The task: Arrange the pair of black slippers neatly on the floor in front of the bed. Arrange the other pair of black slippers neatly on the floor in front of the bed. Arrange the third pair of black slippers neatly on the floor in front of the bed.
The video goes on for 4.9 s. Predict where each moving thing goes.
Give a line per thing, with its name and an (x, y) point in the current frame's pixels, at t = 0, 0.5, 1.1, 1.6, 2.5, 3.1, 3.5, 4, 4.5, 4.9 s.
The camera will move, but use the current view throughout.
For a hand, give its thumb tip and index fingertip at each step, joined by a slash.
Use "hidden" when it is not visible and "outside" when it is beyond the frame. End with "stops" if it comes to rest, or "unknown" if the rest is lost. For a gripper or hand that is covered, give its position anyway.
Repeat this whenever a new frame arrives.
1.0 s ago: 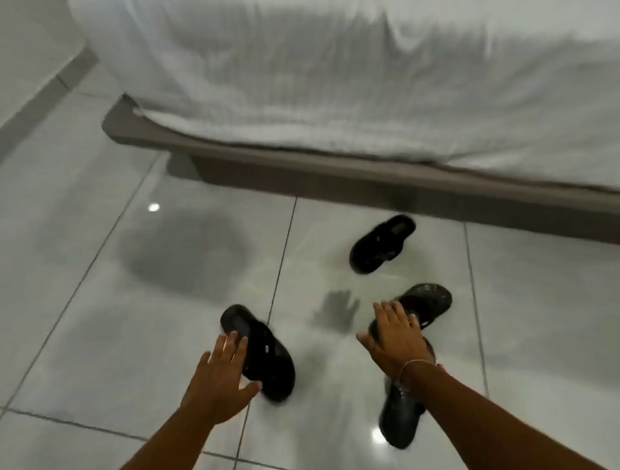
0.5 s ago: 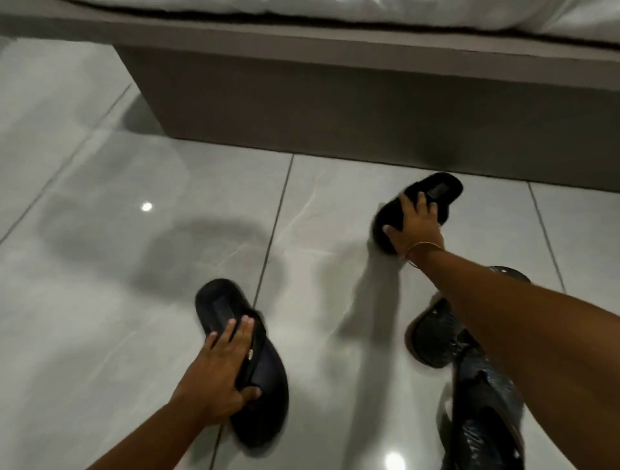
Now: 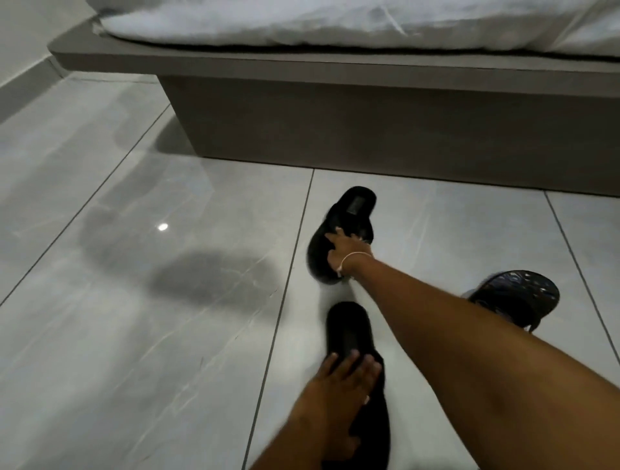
black flip-flop with silver badge: (356, 386) (359, 384) (336, 360) (352, 356) stops
black flip-flop with silver badge: (342, 235) (280, 277) (271, 361) (301, 350) stops
black patterned flip-flop: (506, 305) (506, 305) (506, 305) (498, 316) (487, 349) (539, 414) (559, 404) outside outside outside
black patterned flip-flop: (530, 438) (530, 438) (530, 438) (544, 454) (581, 426) outside outside outside outside outside
left hand: (356, 429)/(376, 360) (300, 289)/(283, 248) (250, 406)/(275, 341) outside/(576, 467) outside/(561, 427) (514, 392)/(529, 355) (551, 423)/(545, 358) outside/(616, 386) outside (601, 403)/(590, 329)
right hand: (331, 255)/(326, 233) (357, 357)/(360, 300) (343, 390)/(338, 320) (510, 316)/(508, 278) (547, 367)/(528, 335) outside outside outside outside outside

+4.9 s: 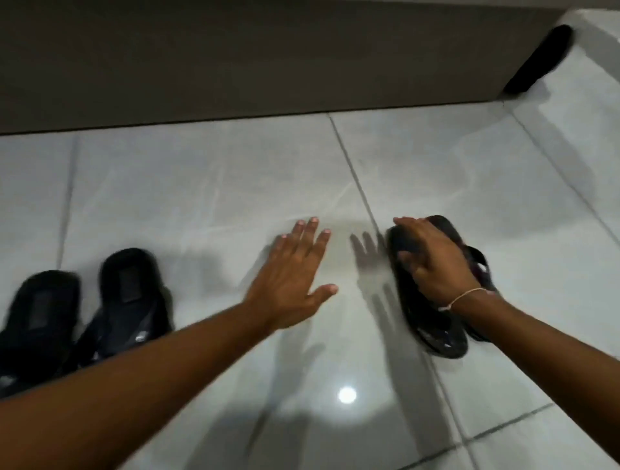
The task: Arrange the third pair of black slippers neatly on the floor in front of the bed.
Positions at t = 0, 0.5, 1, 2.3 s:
black flip-flop with silver badge: (131, 315) (117, 344) outside (8, 365)
black flip-flop with silver badge: (37, 334) (15, 381) outside hidden
left hand: (338, 283)/(324, 226) outside/(0, 338) outside (293, 372)/(297, 300)
right hand: (400, 255)/(396, 219) (118, 400)/(101, 325) outside (349, 251)/(347, 213)

